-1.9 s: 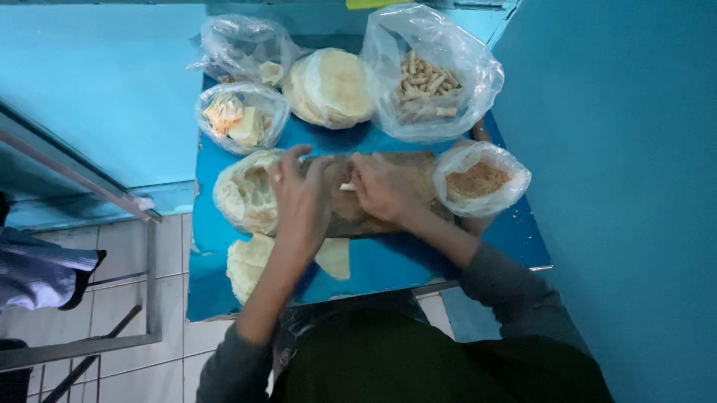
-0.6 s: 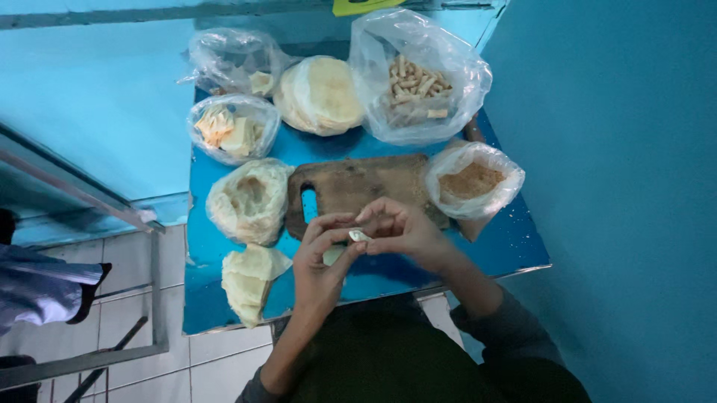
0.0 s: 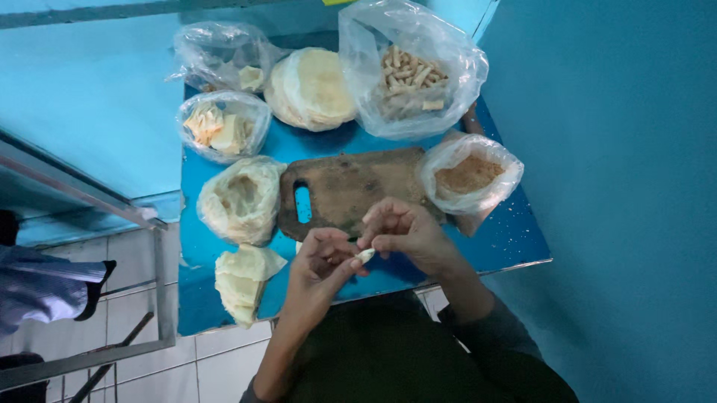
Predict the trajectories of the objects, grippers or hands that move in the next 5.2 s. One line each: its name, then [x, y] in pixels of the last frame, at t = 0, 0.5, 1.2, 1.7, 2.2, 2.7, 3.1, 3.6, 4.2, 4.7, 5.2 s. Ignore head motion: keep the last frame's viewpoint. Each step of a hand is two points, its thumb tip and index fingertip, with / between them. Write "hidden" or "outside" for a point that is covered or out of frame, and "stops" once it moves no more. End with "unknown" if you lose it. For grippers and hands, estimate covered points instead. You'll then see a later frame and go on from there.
thin pale pastry wrapper: [299, 247] [299, 247] [299, 247] [337, 226] [362, 212] [383, 182] [371, 179] [344, 233] [358, 224] [357, 238] [314, 237]
left hand: [357, 262]/[350, 239] [358, 265]/[349, 247] [298, 253]/[280, 227] [280, 269]/[271, 256] [275, 272]/[270, 259] [308, 237]/[308, 216] [308, 236]/[307, 209] [336, 231]/[338, 219] [341, 236]/[345, 226] [346, 236]/[351, 234] [303, 246]/[309, 239]
right hand: [377, 243]/[369, 221] [380, 259]/[379, 232] [407, 141]/[418, 104] [318, 266]/[308, 259] [383, 215]/[382, 199] [395, 184]/[394, 168] [373, 177]/[375, 169] [356, 219]/[358, 195] [367, 233]/[372, 215] [375, 232]/[378, 212] [375, 201]/[367, 187]

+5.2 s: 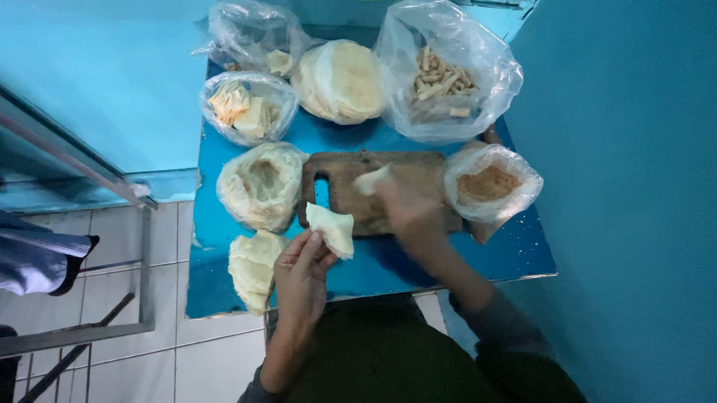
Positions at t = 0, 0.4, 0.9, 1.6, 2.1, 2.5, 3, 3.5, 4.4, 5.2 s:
thin pale pastry wrapper: [333, 228] [341, 235] [353, 238] [318, 244] [355, 238] [366, 243] [370, 226] [374, 224] [383, 224] [383, 224]
pale wedge-shaped wrapper piece: [373, 179] [368, 196] stops
left hand: [313, 237]/[320, 231] [333, 247]/[336, 236] [348, 254]/[346, 245] [302, 252]/[299, 243] [342, 254]/[343, 246] [348, 249]/[337, 252] [358, 238]/[357, 226] [361, 244]/[360, 225] [370, 237]/[366, 221] [368, 240]/[367, 222]
right hand: [390, 200]/[384, 185] [370, 234]/[373, 216] [362, 241]/[365, 221] [369, 224]/[367, 209] [382, 243]/[380, 211] [389, 244]/[387, 225] [382, 226]/[381, 203] [381, 228]/[384, 202] [292, 175]/[276, 190] [286, 185]/[280, 192]

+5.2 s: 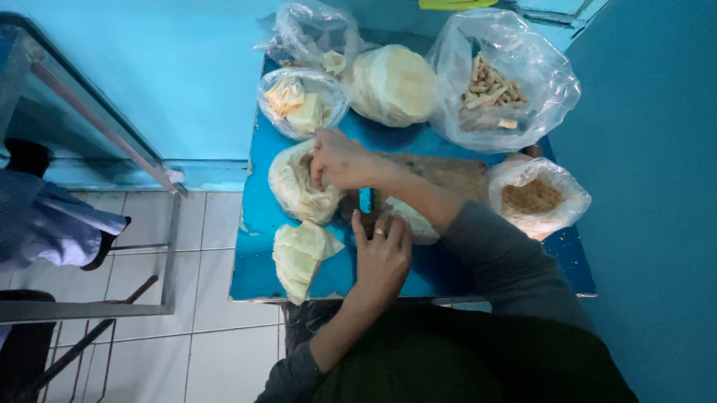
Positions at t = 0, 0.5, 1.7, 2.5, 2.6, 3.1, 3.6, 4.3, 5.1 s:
left hand: [401, 242]/[401, 225] [401, 244]/[400, 225] [399, 243]/[401, 232] [400, 244]/[401, 227] [400, 244]/[403, 225] [396, 246]/[399, 223] [385, 242]/[392, 220] [367, 242]/[364, 226] [385, 234]/[377, 223]
right hand: [325, 181]/[318, 187] [406, 179]/[382, 180] [427, 218]/[407, 180] [338, 176]/[329, 183] [378, 178]/[361, 184] [426, 208]/[406, 184] [530, 199]/[538, 178] [494, 206]/[500, 189] [437, 223]/[443, 211]

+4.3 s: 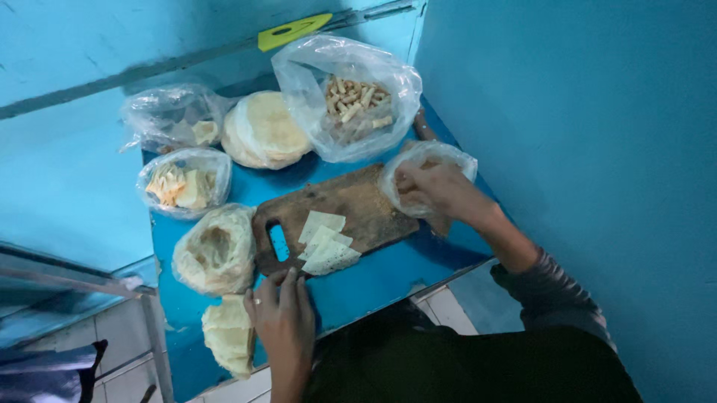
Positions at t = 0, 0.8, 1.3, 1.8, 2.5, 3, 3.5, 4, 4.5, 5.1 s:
left hand: [301, 284]/[293, 270] [313, 269]/[302, 262] [315, 269]/[310, 269] [327, 268]/[320, 266] [327, 268]/[320, 255] [326, 287]/[327, 264] [323, 284]/[325, 265] [321, 270]/[319, 257] [322, 255]/[313, 252] [317, 262]/[315, 255]
right hand: [406, 198]/[404, 181] [357, 239]/[359, 225] [344, 265]/[330, 251] [368, 262]/[355, 237] [360, 261]/[355, 233] [355, 261]/[353, 235] [349, 265]/[336, 254] [342, 262]/[340, 252] [337, 256]/[333, 249] [336, 264]/[335, 252]

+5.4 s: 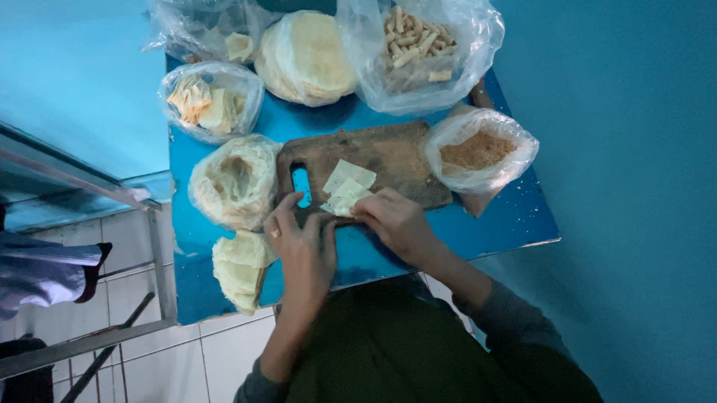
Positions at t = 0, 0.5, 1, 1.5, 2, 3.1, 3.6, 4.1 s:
thin pale pastry wrapper: [345, 205] [348, 203] [346, 200] [350, 196] [360, 198] [349, 189] [345, 195] [345, 184]
left hand: [333, 226]/[327, 215] [343, 221]/[341, 212] [342, 216]/[343, 210] [342, 208]/[343, 198] [345, 209]/[344, 204] [344, 193]/[339, 180] [342, 209]/[336, 179] [344, 208]/[341, 185]
right hand: [359, 214]/[361, 206] [357, 218]/[359, 210] [359, 210]/[361, 201] [360, 210]/[358, 203] [380, 190]/[376, 170] [355, 191]/[353, 184] [340, 178]/[339, 152] [367, 198]/[352, 180]

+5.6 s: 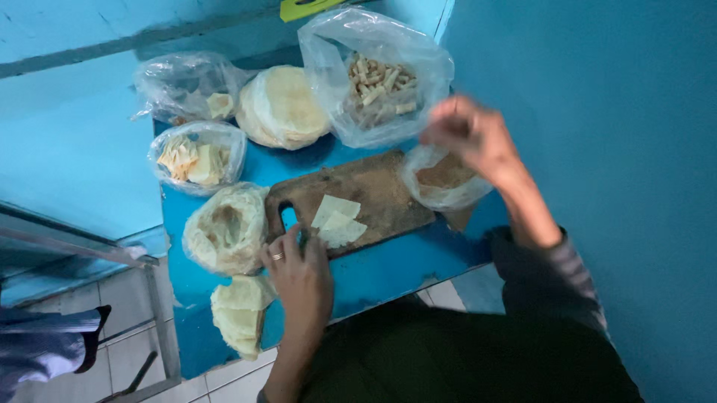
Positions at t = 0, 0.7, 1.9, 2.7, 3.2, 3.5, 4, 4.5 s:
pale wedge-shaped wrapper piece: [336, 209] [336, 209] [336, 209] [336, 209] [336, 209] [336, 209] [336, 209] [321, 210]
left hand: [323, 248]/[315, 237] [317, 247]/[311, 240] [328, 241]/[321, 233] [326, 238]/[320, 216] [332, 238]/[325, 215] [331, 238]/[325, 221] [327, 247]/[321, 236] [326, 234]/[320, 227]
right hand: [432, 137]/[432, 122] [435, 179]/[441, 165] [372, 228]/[366, 208] [364, 234]/[361, 207] [359, 232]/[356, 204] [356, 230]/[353, 204] [354, 251]/[344, 229] [338, 225]/[334, 210]

